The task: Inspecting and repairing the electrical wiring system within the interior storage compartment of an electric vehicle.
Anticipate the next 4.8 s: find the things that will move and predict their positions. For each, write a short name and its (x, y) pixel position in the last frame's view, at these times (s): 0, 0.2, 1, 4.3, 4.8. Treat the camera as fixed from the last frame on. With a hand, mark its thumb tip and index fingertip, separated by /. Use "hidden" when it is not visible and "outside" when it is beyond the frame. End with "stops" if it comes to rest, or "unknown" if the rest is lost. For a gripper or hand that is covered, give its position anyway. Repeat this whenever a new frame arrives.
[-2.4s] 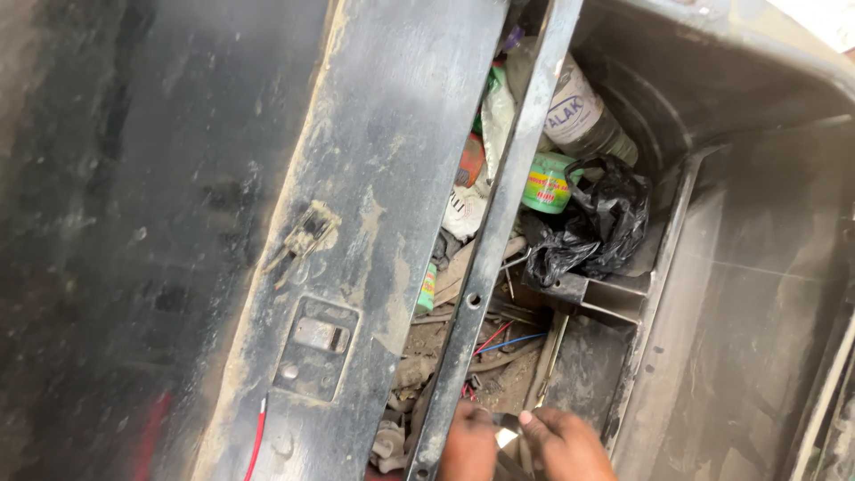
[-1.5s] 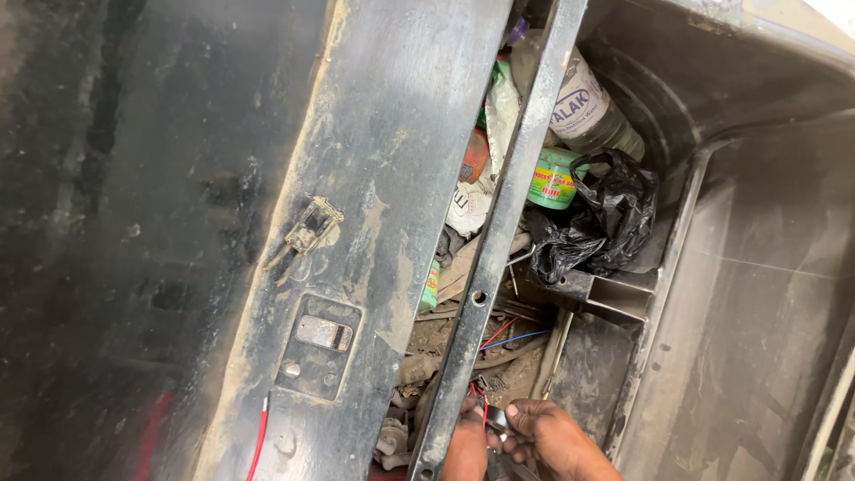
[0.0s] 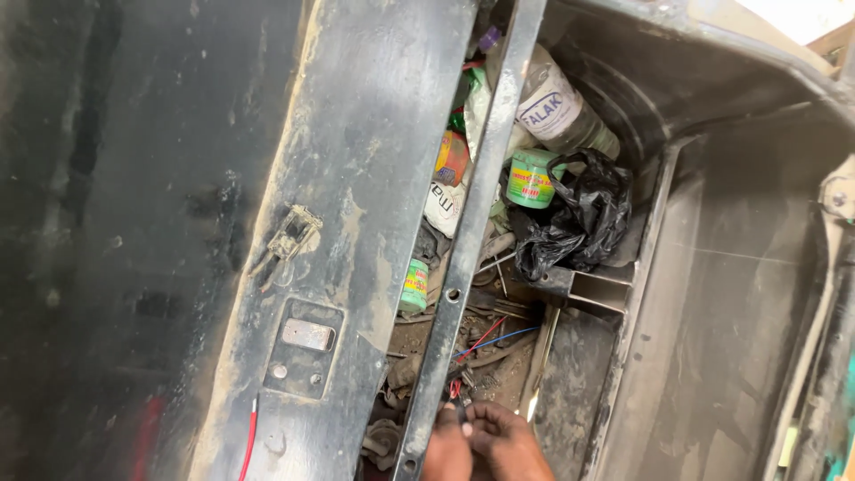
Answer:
black electrical tape roll: (462, 418) (456, 431) (435, 402) (434, 396) (417, 378)
red and black wire harness with connector: hidden (450, 409) hidden (413, 389) (419, 378)
right hand: (472, 430)/(466, 411) (468, 449)/(463, 434) (442, 406)/(433, 390) (446, 377)/(436, 385) (430, 390)/(423, 381)

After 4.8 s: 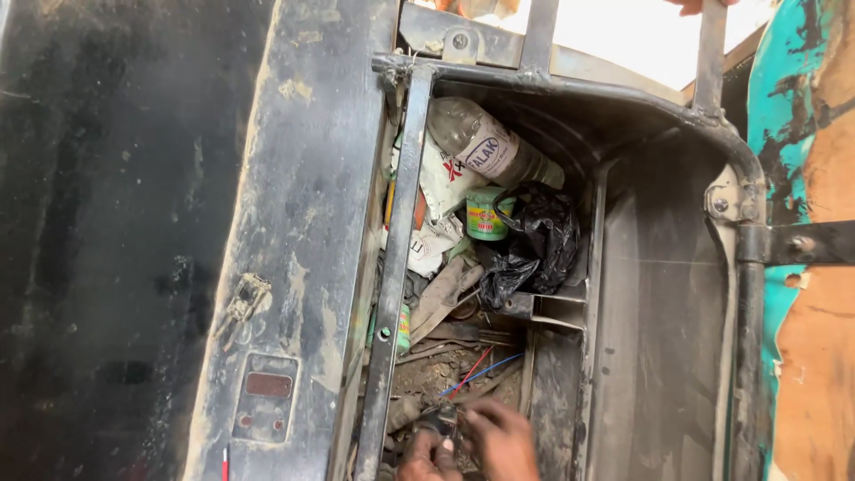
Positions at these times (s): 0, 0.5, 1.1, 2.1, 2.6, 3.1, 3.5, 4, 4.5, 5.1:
black electrical tape roll: (438, 424) (445, 435) (435, 431) (431, 441) (435, 441) (449, 446) (451, 445) (456, 436) (464, 421) (453, 426)
left hand: (443, 438)/(438, 438) (426, 437)/(427, 435) (440, 458)/(435, 454) (421, 436)/(420, 440) (422, 434)/(415, 424) (425, 440)/(421, 434) (441, 443)/(433, 427) (442, 440)/(436, 417) (452, 430)/(451, 427) (477, 459)/(474, 462)
right hand: (452, 434)/(444, 425) (455, 452)/(458, 436) (452, 421)/(451, 420) (447, 463)/(439, 462) (452, 462)/(451, 449) (467, 448)/(467, 432) (473, 445)/(475, 429) (475, 457)/(470, 432) (482, 404)/(469, 410) (444, 424)/(464, 434)

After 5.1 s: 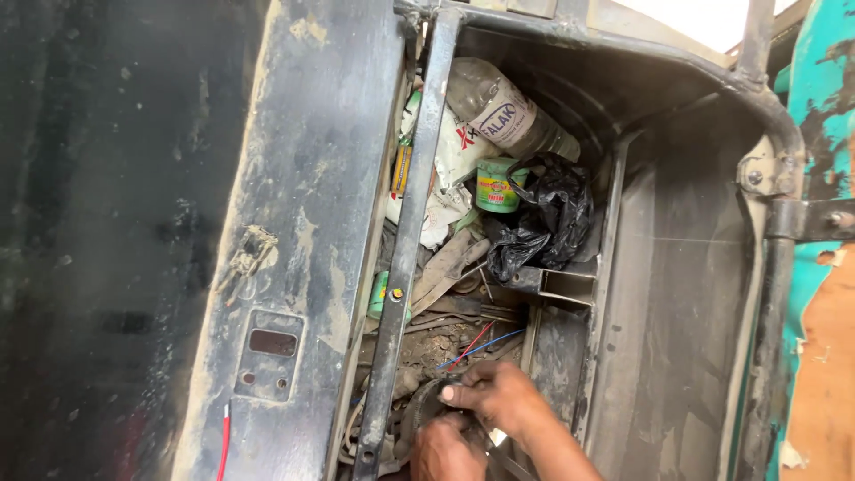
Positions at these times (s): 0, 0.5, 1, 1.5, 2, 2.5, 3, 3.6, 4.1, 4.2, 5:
black electrical tape roll: (452, 393) (452, 405) (450, 410) (461, 424) (473, 430) (483, 420) (478, 457) hidden hidden hidden hidden
red and black wire harness with connector: (445, 389) (445, 395) (449, 396) (453, 408) (463, 422) (469, 410) (469, 407) (464, 399) (470, 404) stops
left hand: (473, 426)/(469, 429) (449, 413)/(435, 401) (435, 411)/(424, 397) (434, 397)/(452, 401) (464, 402)/(468, 410) (473, 400)/(477, 409) (479, 413)/(478, 419) (472, 412)/(471, 407) (465, 416)/(467, 403) (459, 412)/(469, 403) (467, 406)/(471, 395)
right hand: (443, 389)/(462, 402) (479, 389)/(466, 396) (456, 423)/(450, 412) (460, 431)/(462, 427) (473, 443)/(471, 446) (489, 430)/(490, 413) outside/(480, 434) (486, 443)/(488, 417) (489, 435)/(479, 425) (484, 440)/(481, 428) (494, 426)/(480, 410)

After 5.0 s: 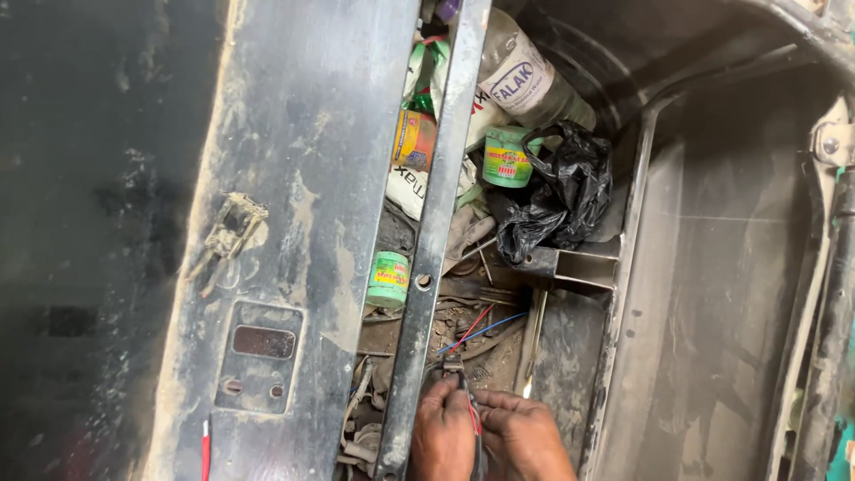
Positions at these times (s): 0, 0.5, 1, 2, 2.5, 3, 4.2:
black electrical tape roll: hidden hidden (472, 399) (490, 423) hidden hidden hidden
red and black wire harness with connector: (462, 391) (455, 384) (452, 378) (459, 388) (445, 366) (452, 381) (451, 391)
left hand: (456, 393)/(460, 382) (467, 398)/(451, 374) (458, 398)/(450, 384) (472, 395)/(472, 403) (468, 377)/(463, 401) (453, 376)/(461, 394) (434, 401)/(429, 402)
right hand: (483, 413)/(469, 397) (470, 410)/(464, 404) (473, 419)/(465, 399) (480, 446)/(500, 425) unknown

